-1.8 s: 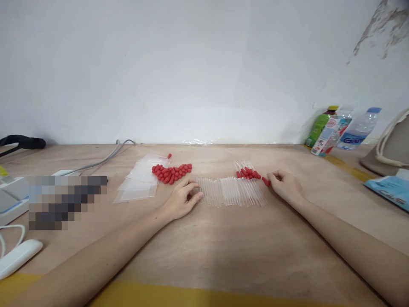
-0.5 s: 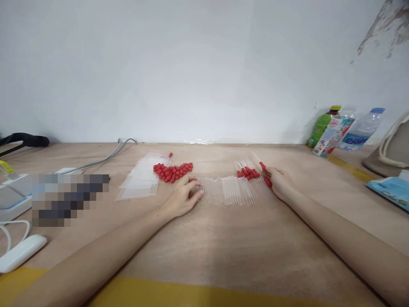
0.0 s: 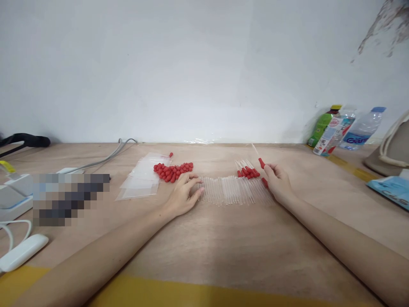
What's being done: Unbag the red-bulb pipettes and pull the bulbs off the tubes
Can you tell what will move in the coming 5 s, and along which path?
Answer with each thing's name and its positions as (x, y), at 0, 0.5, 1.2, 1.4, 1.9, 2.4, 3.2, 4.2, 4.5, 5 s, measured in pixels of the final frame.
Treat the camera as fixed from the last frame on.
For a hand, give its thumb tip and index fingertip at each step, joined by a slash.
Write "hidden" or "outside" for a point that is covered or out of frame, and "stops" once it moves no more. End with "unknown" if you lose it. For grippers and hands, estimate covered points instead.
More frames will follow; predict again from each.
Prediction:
red rubber bulb: (248, 179) (224, 198) (224, 206) (225, 209) (247, 193) (270, 173) hidden (271, 180) stops
clear pipette tube: (238, 172) (212, 193) (216, 206) (217, 207) (199, 186) (191, 176) (194, 188) hidden hidden hidden
red rubber bulb: hidden hidden hidden hidden hidden (255, 173) (256, 173) (229, 196) (229, 199) (226, 203)
clear pipette tube: hidden hidden hidden hidden hidden (249, 165) (249, 165) (216, 195) (219, 197) (219, 201)
left hand: (201, 188)/(204, 182) (208, 194)/(212, 191) (214, 208)/(218, 207) (212, 208)/(217, 208) (194, 191)/(200, 190) (185, 181)/(192, 172) (190, 178)/(193, 176) (212, 197)/(216, 191) (216, 197)/(220, 194) (215, 202)/(220, 204)

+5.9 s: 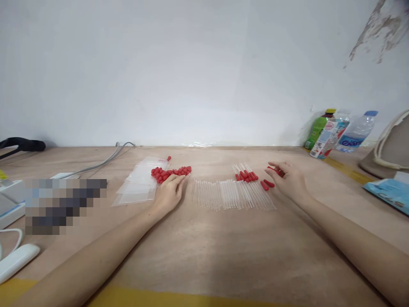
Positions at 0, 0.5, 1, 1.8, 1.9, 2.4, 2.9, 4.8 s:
red rubber bulb: (279, 171) (273, 180) (273, 182) (273, 182) (273, 183) (273, 183) (273, 183) hidden
clear pipette tube: (185, 177) (189, 183) (193, 192) hidden hidden hidden hidden hidden
red rubber bulb: hidden hidden hidden (243, 170) (241, 170) (224, 186) (222, 193) (272, 180)
clear pipette tube: hidden hidden hidden (234, 166) (231, 168) (215, 185) (217, 192) (186, 182)
left hand: (182, 181)/(188, 176) (186, 187)/(192, 181) (191, 185)/(192, 182) (194, 188)/(196, 181) (197, 189)/(200, 181) (213, 187)/(216, 184) (215, 194)/(221, 192) (178, 187)/(183, 181)
right hand: (268, 170)/(267, 165) (269, 178)/(269, 180) (266, 174)/(266, 176) (246, 169)/(244, 172) (245, 169)/(242, 171) (231, 189)/(227, 184) (224, 193)/(217, 189) (266, 176)/(270, 180)

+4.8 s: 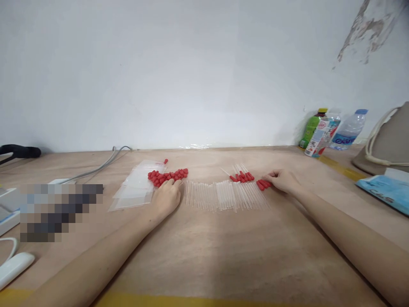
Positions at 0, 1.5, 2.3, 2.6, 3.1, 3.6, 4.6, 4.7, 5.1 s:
red rubber bulb: (233, 178) (229, 178) (221, 192) (222, 193) (266, 166) (273, 180) hidden hidden hidden
clear pipette tube: (226, 172) (215, 176) (215, 191) (214, 192) (182, 178) (183, 185) hidden hidden hidden
red rubber bulb: hidden hidden hidden hidden hidden hidden (243, 176) (243, 174) (231, 189)
clear pipette tube: hidden hidden hidden hidden hidden hidden (238, 168) (237, 168) (214, 189)
left hand: (175, 190)/(180, 184) (197, 183)/(201, 173) (213, 193)/(218, 193) (213, 193)/(217, 194) (184, 181)/(186, 181) (181, 186)/(181, 185) (186, 184)/(185, 185) (186, 185)/(186, 184) (200, 190)/(204, 179)
right hand: (262, 176)/(266, 180) (224, 179)/(226, 179) (222, 192)/(219, 192) (224, 192)/(219, 192) (256, 166)/(257, 165) (263, 177)/(270, 182) (239, 174)/(246, 181) (240, 171)/(246, 179) (234, 188)/(234, 188)

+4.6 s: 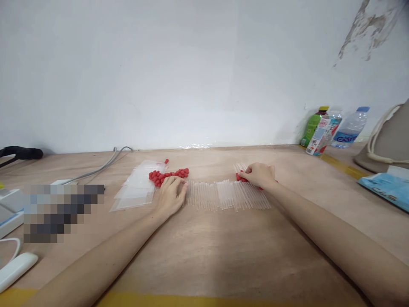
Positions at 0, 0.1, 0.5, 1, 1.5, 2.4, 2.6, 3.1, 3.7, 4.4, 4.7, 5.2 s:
red rubber bulb: (243, 175) (244, 173) (232, 188) (225, 198) (222, 203) (244, 188) (274, 167) (275, 179) (274, 179) hidden hidden hidden
clear pipette tube: (239, 167) (238, 167) (215, 188) (216, 197) (217, 203) (195, 184) (182, 176) (184, 184) (184, 190) hidden hidden hidden
red rubber bulb: hidden hidden hidden hidden hidden hidden hidden hidden (251, 176) (251, 175) (244, 169) (227, 196)
clear pipette tube: hidden hidden hidden hidden hidden hidden hidden hidden (245, 167) (245, 167) (232, 160) (218, 195)
left hand: (186, 184)/(186, 184) (187, 184)/(187, 184) (201, 190)/(204, 179) (216, 199)/(219, 197) (215, 202)/(220, 202) (195, 187)/(199, 186) (181, 177)/(178, 183) (183, 185)/(182, 187) (184, 180)/(183, 181) (185, 180)/(185, 182) (188, 180)/(189, 178) (215, 196)/(220, 192)
right hand: (240, 173)/(247, 180) (241, 170)/(246, 178) (235, 188)/(235, 187) (222, 203)/(220, 192) (224, 203)/(218, 203) (245, 188)/(238, 187) (264, 164)/(262, 163) (268, 174)/(270, 178) (270, 168)/(270, 173) (251, 174)/(255, 177) (244, 169)/(245, 172) (226, 196)/(223, 194)

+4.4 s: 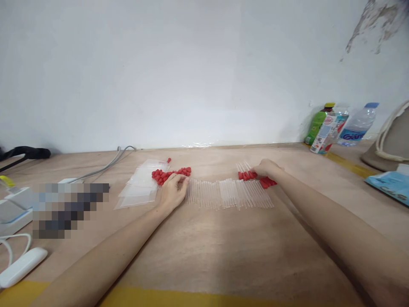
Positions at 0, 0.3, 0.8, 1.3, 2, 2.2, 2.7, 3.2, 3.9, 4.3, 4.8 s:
red rubber bulb: (254, 174) (246, 168) (229, 195) (226, 199) (228, 204) (229, 204) (270, 163) (274, 170) hidden hidden hidden
clear pipette tube: (247, 165) (234, 158) (220, 194) (221, 199) (219, 203) (219, 203) (182, 176) (184, 185) hidden hidden hidden
red rubber bulb: hidden hidden (257, 175) (257, 175) (257, 175) (257, 175) (257, 175) (257, 175) (258, 174) (253, 168) (235, 197)
clear pipette tube: hidden hidden (250, 166) (250, 166) (250, 166) (250, 166) (250, 166) (250, 166) (249, 166) (245, 158) (221, 194)
left hand: (187, 179)/(188, 181) (190, 178)/(192, 177) (218, 195)/(222, 191) (219, 198)/(224, 197) (216, 203)/(222, 204) (215, 203)/(221, 204) (180, 181)/(182, 181) (183, 186)/(184, 184) (186, 179)/(186, 178) (187, 180)/(188, 179) (213, 195)/(217, 189)
right hand: (254, 172)/(258, 176) (247, 168)/(247, 171) (229, 195)/(225, 193) (228, 198)/(225, 197) (235, 201)/(227, 202) (235, 202)/(228, 202) (260, 161)/(261, 159) (272, 172)/(273, 172) (257, 173)/(261, 175) (253, 167)/(254, 170) (234, 194)/(230, 191)

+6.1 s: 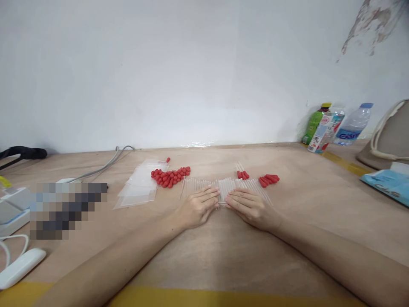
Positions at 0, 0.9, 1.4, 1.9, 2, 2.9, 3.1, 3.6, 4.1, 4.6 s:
red rubber bulb: (228, 205) (268, 172) (271, 175) hidden hidden hidden hidden hidden hidden hidden
clear pipette tube: (220, 203) (188, 179) (192, 187) hidden hidden hidden hidden hidden hidden hidden
red rubber bulb: (245, 175) (245, 175) (245, 175) (246, 175) (246, 175) (233, 191) (230, 195) (227, 200) (227, 205) (229, 205)
clear pipette tube: (241, 166) (241, 166) (241, 166) (242, 166) (242, 167) (216, 189) (220, 195) (221, 200) (220, 203) (219, 205)
left hand: (217, 206)/(223, 203) (187, 185)/(191, 184) (191, 183)/(193, 182) (184, 177)/(187, 177) (184, 178)/(187, 177) (204, 190)/(208, 181) (217, 198)/(221, 193) (219, 199)/(223, 196) (218, 207)/(221, 205) (212, 207)/(217, 204)
right hand: (235, 206)/(223, 205) (270, 173)/(267, 173) (266, 172)/(265, 175) (247, 173)/(251, 177) (247, 174)/(251, 177) (235, 193)/(230, 190) (232, 195)/(227, 194) (229, 199)/(222, 196) (231, 208)/(221, 205) (239, 206)/(228, 204)

